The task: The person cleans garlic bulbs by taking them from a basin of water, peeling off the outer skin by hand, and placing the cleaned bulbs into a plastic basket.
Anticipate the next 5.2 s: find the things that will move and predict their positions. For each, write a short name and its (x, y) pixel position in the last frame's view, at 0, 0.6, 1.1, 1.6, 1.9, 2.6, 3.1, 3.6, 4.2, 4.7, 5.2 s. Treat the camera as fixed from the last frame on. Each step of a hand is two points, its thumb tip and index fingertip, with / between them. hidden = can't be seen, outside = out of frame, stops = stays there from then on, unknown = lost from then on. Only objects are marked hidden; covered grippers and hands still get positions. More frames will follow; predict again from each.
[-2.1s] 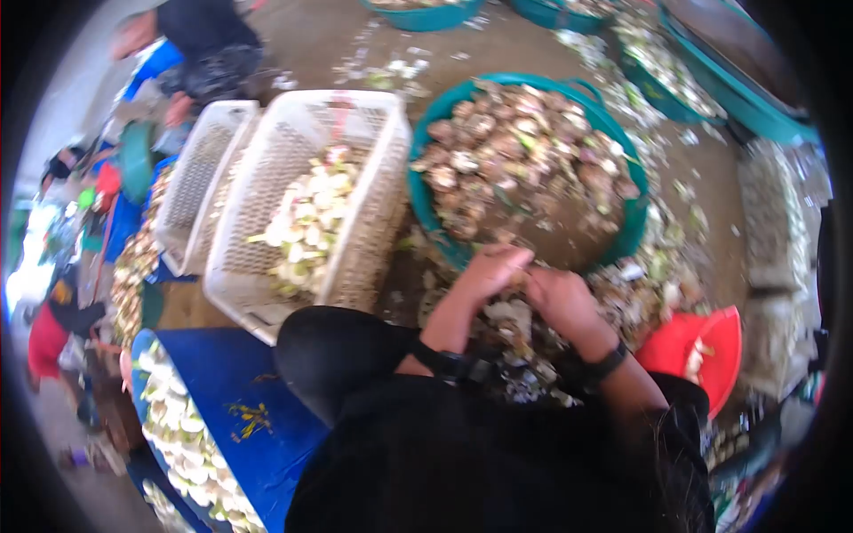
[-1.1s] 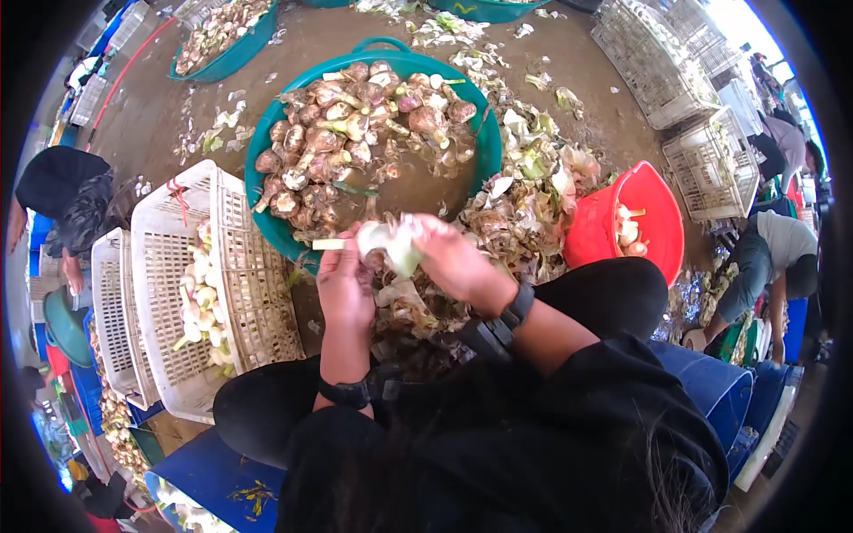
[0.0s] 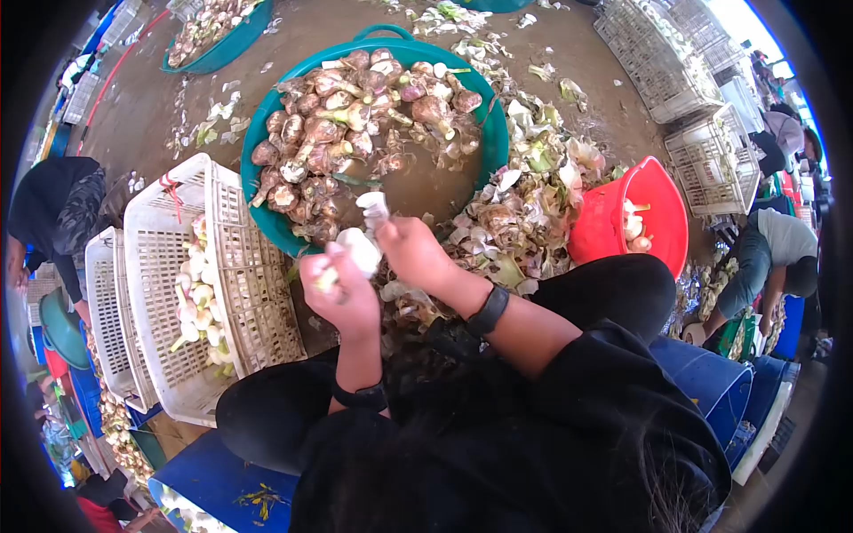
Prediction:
garlic bulb: (356, 253) (288, 270) hidden hidden hidden hidden hidden hidden hidden hidden hidden
garlic bulb: hidden hidden (355, 225) (366, 249) (378, 253) (327, 241) (399, 246) hidden hidden hidden hidden
left hand: (331, 242)/(334, 256) (263, 272)/(281, 260) (307, 230)/(317, 234) (344, 226)/(356, 217) (370, 243)/(370, 236) (307, 241)/(322, 236) (315, 237)/(327, 236) (360, 245)/(356, 224) (345, 223)/(350, 223) (352, 229)/(362, 218) (381, 248)/(382, 236)
right hand: (377, 217)/(379, 243) (344, 213)/(346, 229) (363, 222)/(375, 220) (375, 235)/(380, 259) (386, 256)/(399, 250) (475, 235)/(448, 216) (408, 200)/(375, 223) (398, 164)/(397, 157) (378, 256)/(390, 256) (383, 256)/(395, 259) (420, 220)/(404, 218)

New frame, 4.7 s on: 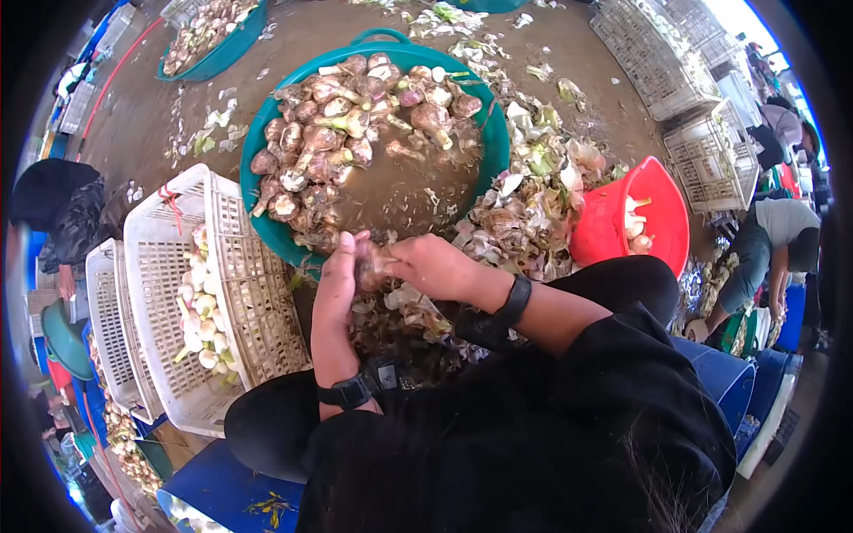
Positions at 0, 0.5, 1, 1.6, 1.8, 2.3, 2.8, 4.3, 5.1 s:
garlic bulb: (369, 264) (380, 257) (322, 266) hidden hidden hidden hidden hidden hidden
garlic bulb: hidden hidden hidden (371, 178) (355, 247) (374, 260) (363, 246) (647, 190) hidden
left hand: (356, 240)/(365, 227) (385, 259)/(387, 247) (302, 265)/(322, 253) (340, 230)/(326, 226) (337, 221)/(360, 241) (377, 252)/(370, 228) (342, 249)/(345, 240) (334, 242)/(338, 237) (358, 224)/(368, 235)
right hand: (388, 267)/(400, 269) (424, 231)/(408, 229) (479, 244)/(494, 241) (375, 181)/(383, 180) (372, 251)/(375, 248) (390, 251)/(393, 249) (438, 241)/(420, 243) (483, 124)/(439, 140) (381, 265)/(389, 256)

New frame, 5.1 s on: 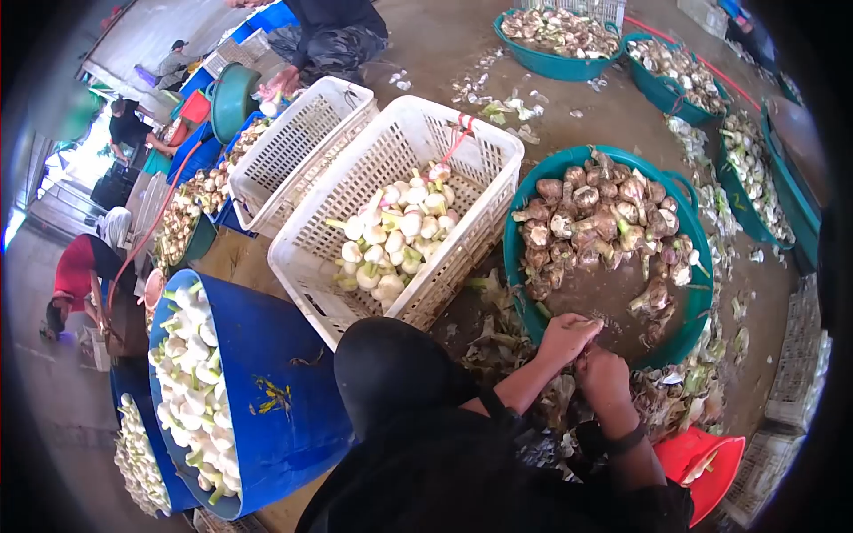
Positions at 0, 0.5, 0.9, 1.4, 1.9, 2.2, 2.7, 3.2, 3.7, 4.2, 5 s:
garlic bulb: (586, 346) (594, 343) (604, 340) (615, 341) (566, 315) (564, 319) (740, 441) hidden hidden hidden hidden
garlic bulb: (653, 296) (653, 296) (653, 296) (653, 296) (653, 296) (653, 296) (653, 296) (586, 342) (580, 355) (581, 360) (583, 333)
left hand: (599, 317)/(592, 327) (601, 347)/(598, 326) (598, 337)/(610, 327) (604, 327)/(603, 318) (548, 299)/(573, 308) (556, 306)/(574, 313) (577, 307)/(580, 309) (595, 309)/(590, 322) (600, 330)/(599, 339) (603, 339)/(609, 336) (589, 326)/(595, 325)
right hand: (583, 355)/(589, 354) (603, 348)/(602, 350) (628, 351)/(618, 344) (622, 361)/(638, 338) (637, 383)/(651, 373) (612, 334)/(612, 334) (706, 334)/(689, 312) (604, 344)/(604, 345) (596, 362)/(598, 372) (598, 366)/(589, 378) (632, 385)/(626, 376)

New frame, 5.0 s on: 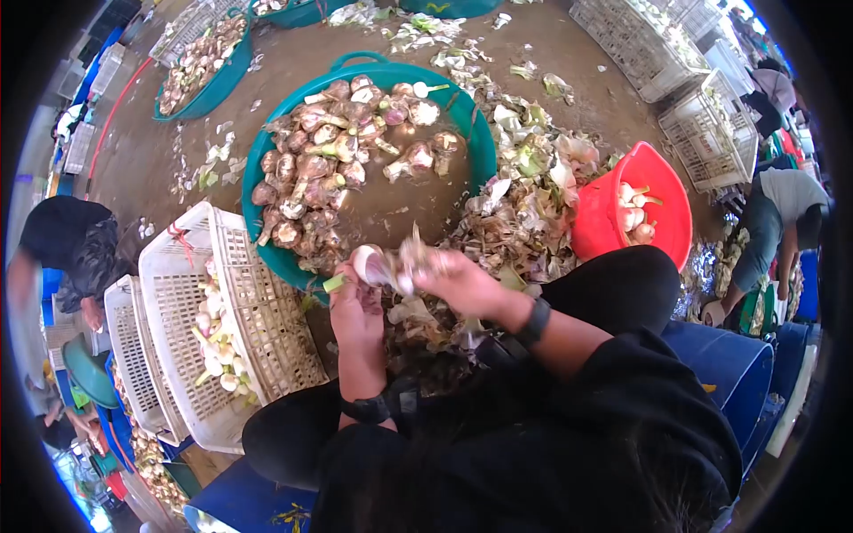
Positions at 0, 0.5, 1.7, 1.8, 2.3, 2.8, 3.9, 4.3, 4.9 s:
garlic bulb: (368, 264) (349, 270) hidden hidden hidden hidden hidden hidden hidden
garlic bulb: (416, 157) (416, 157) (394, 195) (373, 227) (373, 285) (396, 273) hidden hidden hidden
garlic bulb: (444, 144) (444, 144) (444, 144) (444, 144) (444, 144) (444, 144) (430, 184) (376, 259) (391, 276)
left hand: (349, 264)/(356, 255) (323, 272)/(343, 258) (323, 251)/(316, 249) (342, 242)/(326, 237) (361, 263)/(370, 260) (406, 291)/(390, 247) (276, 280)/(287, 275) (366, 243)/(367, 240) (397, 281)/(387, 253)
right hand: (420, 267)/(407, 266) (390, 273)/(413, 260) (396, 188)/(397, 177) (370, 201)/(371, 189) (401, 288)/(408, 279) (408, 251)/(405, 260) (415, 188)/(429, 188) (399, 276)/(409, 276) (404, 272)/(410, 274)

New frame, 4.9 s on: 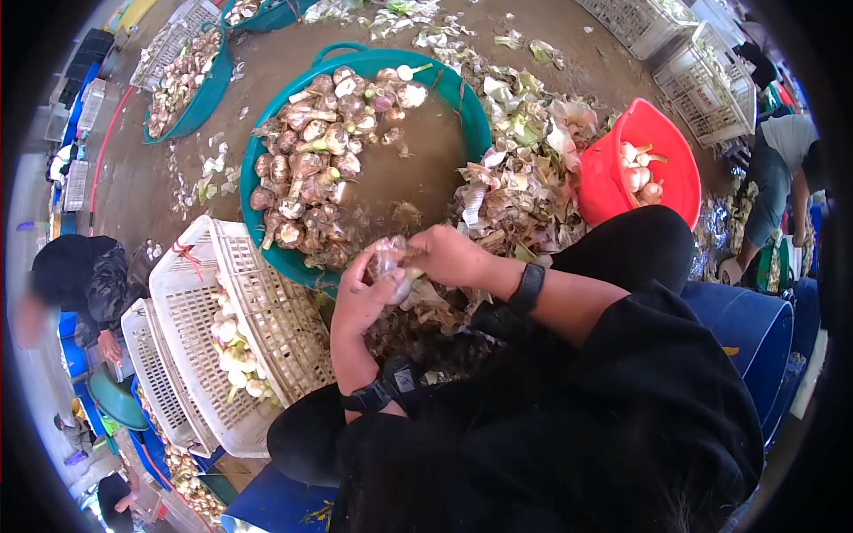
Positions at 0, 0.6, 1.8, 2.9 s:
garlic bulb: (391, 264) (335, 267) hidden hidden
garlic bulb: hidden hidden (351, 213) (398, 251)
left hand: (399, 268)/(387, 241) (315, 269)/(337, 252) (319, 233)/(332, 234) (401, 265)/(387, 236)
right hand: (406, 258)/(413, 259) (515, 173)/(496, 157) (365, 211)/(368, 214) (407, 223)/(402, 238)

